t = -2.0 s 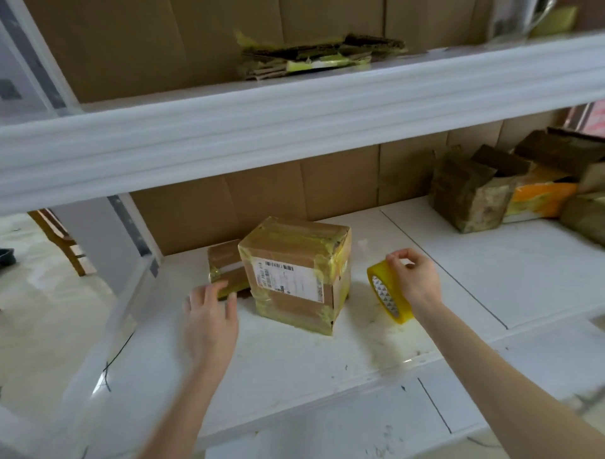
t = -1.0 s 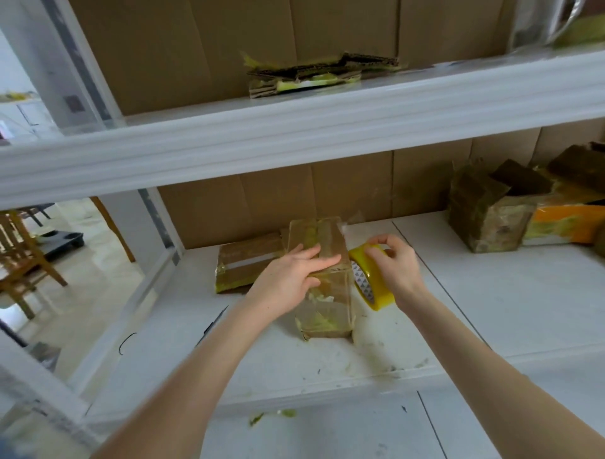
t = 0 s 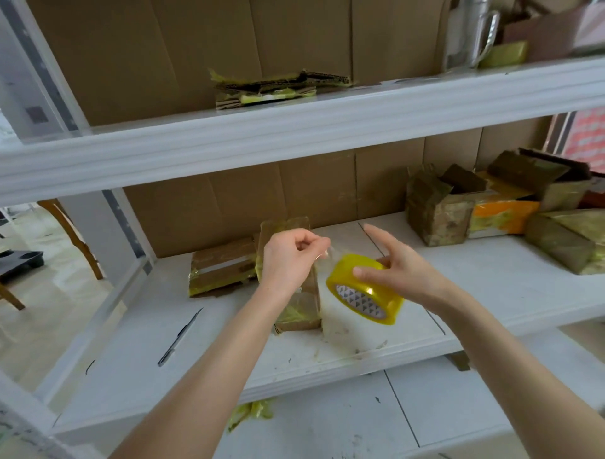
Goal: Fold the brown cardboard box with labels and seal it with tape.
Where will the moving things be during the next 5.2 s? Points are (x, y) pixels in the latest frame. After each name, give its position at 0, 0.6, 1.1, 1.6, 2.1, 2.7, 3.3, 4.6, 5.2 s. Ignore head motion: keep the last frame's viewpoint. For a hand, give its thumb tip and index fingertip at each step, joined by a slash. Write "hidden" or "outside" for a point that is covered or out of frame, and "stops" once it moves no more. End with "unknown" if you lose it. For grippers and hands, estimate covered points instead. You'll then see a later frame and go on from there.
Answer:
brown cardboard box with labels: (294, 286) (294, 286) (294, 286) (294, 286) (294, 286) (276, 272) (290, 271) (294, 282) (296, 283)
yellow tape roll: (365, 289) (370, 300) (379, 291) (363, 275) (342, 266) (325, 283) (337, 308) (348, 301) (370, 295)
left hand: (327, 238)/(329, 248) (265, 262)/(271, 267) (244, 267)/(249, 270) (234, 267)/(232, 262) (248, 268)/(246, 259) (260, 260)/(268, 248) (298, 274)/(303, 258) (291, 287)/(289, 273) (276, 290)/(290, 269)
right hand: (348, 270)/(354, 232) (357, 294)/(362, 294) (360, 276)/(353, 260) (347, 254)/(348, 254) (331, 250)/(333, 251) (306, 264)/(313, 258) (340, 286)/(334, 281) (349, 290)/(344, 282) (358, 280)/(357, 271)

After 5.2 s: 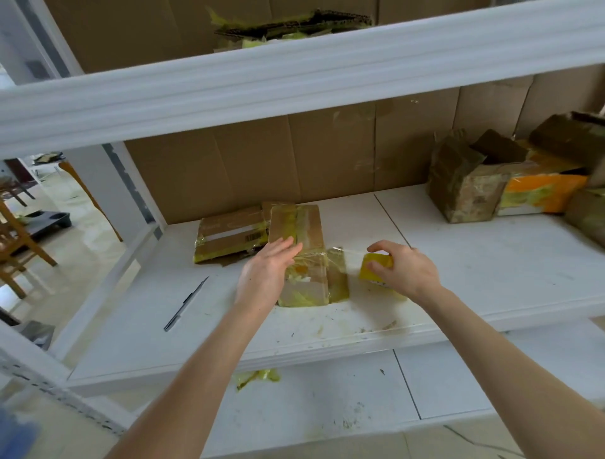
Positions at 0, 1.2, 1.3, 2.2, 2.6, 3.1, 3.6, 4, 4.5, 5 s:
yellow tape roll: (380, 273) (359, 274) (365, 277) (383, 279) (394, 269) (377, 268) (379, 270) (381, 268) (403, 282) (400, 286)
slim metal knife: (185, 305) (210, 269) (249, 249) (298, 247) (321, 246) (205, 299) (194, 308) stops
left hand: (280, 263)/(295, 242) (199, 285)/(200, 286) (240, 273)/(240, 265) (324, 274)/(329, 269) (313, 261)/(318, 243) (200, 308)/(198, 307) (363, 239)/(364, 217) (360, 234)/(358, 238) (269, 247)/(270, 232) (268, 258)/(269, 248)
right hand: (367, 257)/(367, 247) (347, 244)/(347, 248) (351, 243)/(353, 250) (366, 239)/(364, 251) (384, 227)/(386, 238) (371, 232)/(372, 238) (373, 235)/(373, 241) (370, 243)/(372, 223) (375, 283)/(372, 268) (303, 251)/(326, 231)

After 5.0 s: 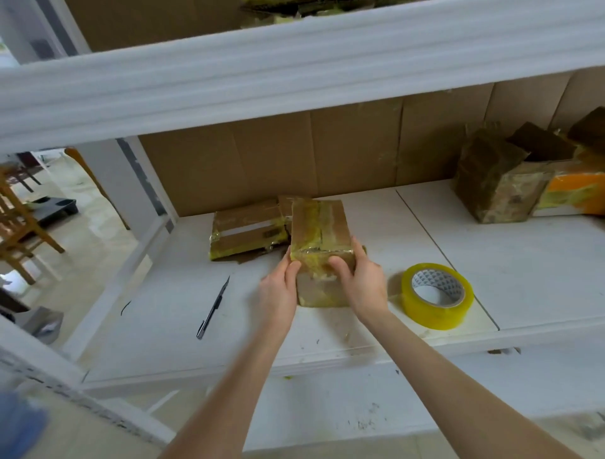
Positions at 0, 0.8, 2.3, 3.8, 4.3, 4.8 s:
brown cardboard box with labels: (321, 254) (310, 262) (290, 264) (273, 264) stops
yellow tape roll: (437, 295) (437, 295) (411, 284) (325, 249) (339, 301) (365, 272)
left hand: (292, 260)/(293, 249) (316, 263)/(296, 227) (297, 266)/(296, 238) (225, 210)/(227, 217) (238, 243)/(241, 247) (209, 255)/(212, 257)
right hand: (331, 253)/(354, 231) (362, 211)/(363, 206) (391, 294)/(393, 281) (306, 222)/(337, 234) (352, 282)/(347, 276) (349, 247)/(347, 236)

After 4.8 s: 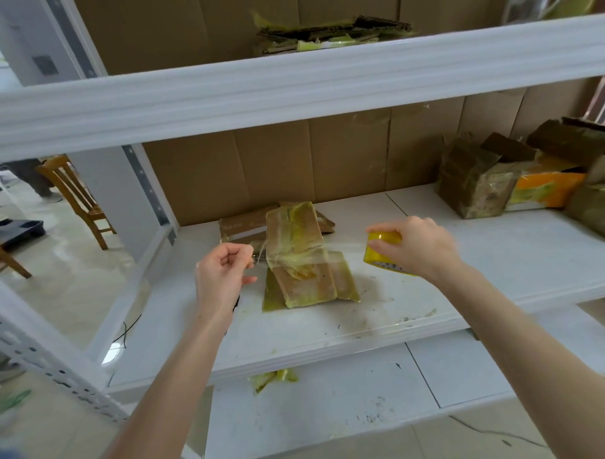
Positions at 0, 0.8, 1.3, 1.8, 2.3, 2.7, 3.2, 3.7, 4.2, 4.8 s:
yellow tape roll: (389, 252) (357, 248) (358, 262) (366, 263) (382, 266) (374, 267) (375, 266) (379, 270) stops
slim metal knife: (235, 305) (235, 305) (235, 305) (235, 305) (235, 305) (235, 305) (259, 261) (341, 256) (281, 262) (227, 268)
left hand: (245, 247)/(249, 248) (267, 249)/(271, 250) (305, 253)/(312, 235) (296, 263)/(308, 239) (290, 261)/(302, 237) (250, 275)/(235, 257) (251, 278)/(253, 275) (331, 266)/(335, 242) (319, 281)/(331, 275) (217, 277)/(216, 277)
right hand: (370, 234)/(365, 226) (343, 236)/(347, 234) (337, 243)/(340, 242) (356, 253)/(354, 239) (362, 249)/(358, 241) (356, 246)/(357, 250) (357, 242)/(357, 248) (360, 241)/(361, 251) (370, 243)/(368, 251) (376, 234)/(374, 240)

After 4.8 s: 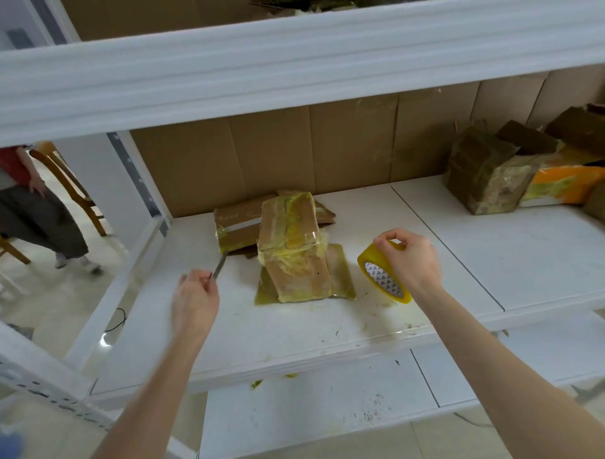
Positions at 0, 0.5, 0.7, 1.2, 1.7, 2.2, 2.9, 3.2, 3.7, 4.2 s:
brown cardboard box with labels: (294, 249) (294, 249) (294, 249) (294, 249) (295, 246) (298, 257) (293, 259) (290, 257) (313, 202) (518, 177)
yellow tape roll: (385, 272) (390, 279) (398, 279) (400, 260) (407, 278) stops
slim metal knife: (218, 267) (199, 306) stops
left hand: (207, 277)/(206, 277) (361, 253)/(363, 238) (376, 245)/(376, 229) (364, 239)/(363, 242) (284, 257)/(285, 233) (274, 258)/(264, 234) (264, 256)/(257, 245) (256, 229)/(251, 234) (310, 215)/(297, 183) (514, 218)/(522, 184)
right hand: (379, 234)/(378, 240) (381, 241)/(380, 247) (388, 245)/(387, 249) (388, 261)/(389, 245) (301, 253)/(312, 226) (313, 253)/(325, 225) (310, 250)/(319, 253) (315, 229)/(323, 242) (353, 191)/(350, 201) outside/(559, 190)

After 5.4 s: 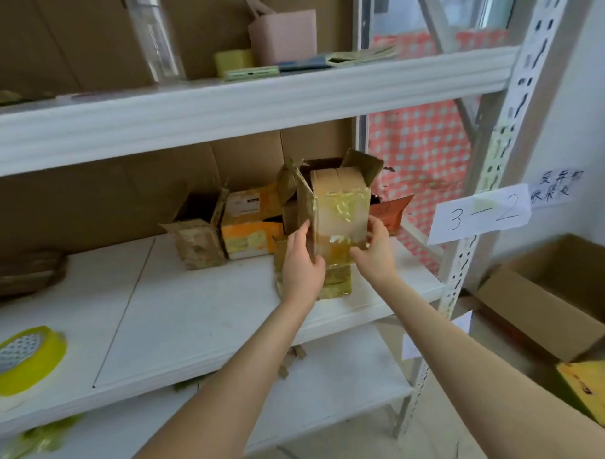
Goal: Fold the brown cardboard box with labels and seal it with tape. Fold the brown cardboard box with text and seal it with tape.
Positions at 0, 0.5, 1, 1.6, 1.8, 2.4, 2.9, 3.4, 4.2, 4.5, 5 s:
brown cardboard box with labels: (337, 216) (323, 216) (322, 218) hidden hidden hidden hidden hidden hidden hidden hidden
brown cardboard box with printed text: (28, 274) (28, 274) (28, 274) (28, 274) (28, 274) (28, 274) (42, 283) (17, 255) outside outside outside
left hand: (319, 251)/(306, 217) (295, 251)/(281, 226) (206, 282)/(198, 254) (1, 338)/outside outside outside outside outside outside outside outside
right hand: (351, 249)/(362, 217) (333, 242)/(356, 209) (223, 287)/(226, 256) (27, 320)/(39, 288) (2, 313)/(11, 282) outside outside outside outside outside outside

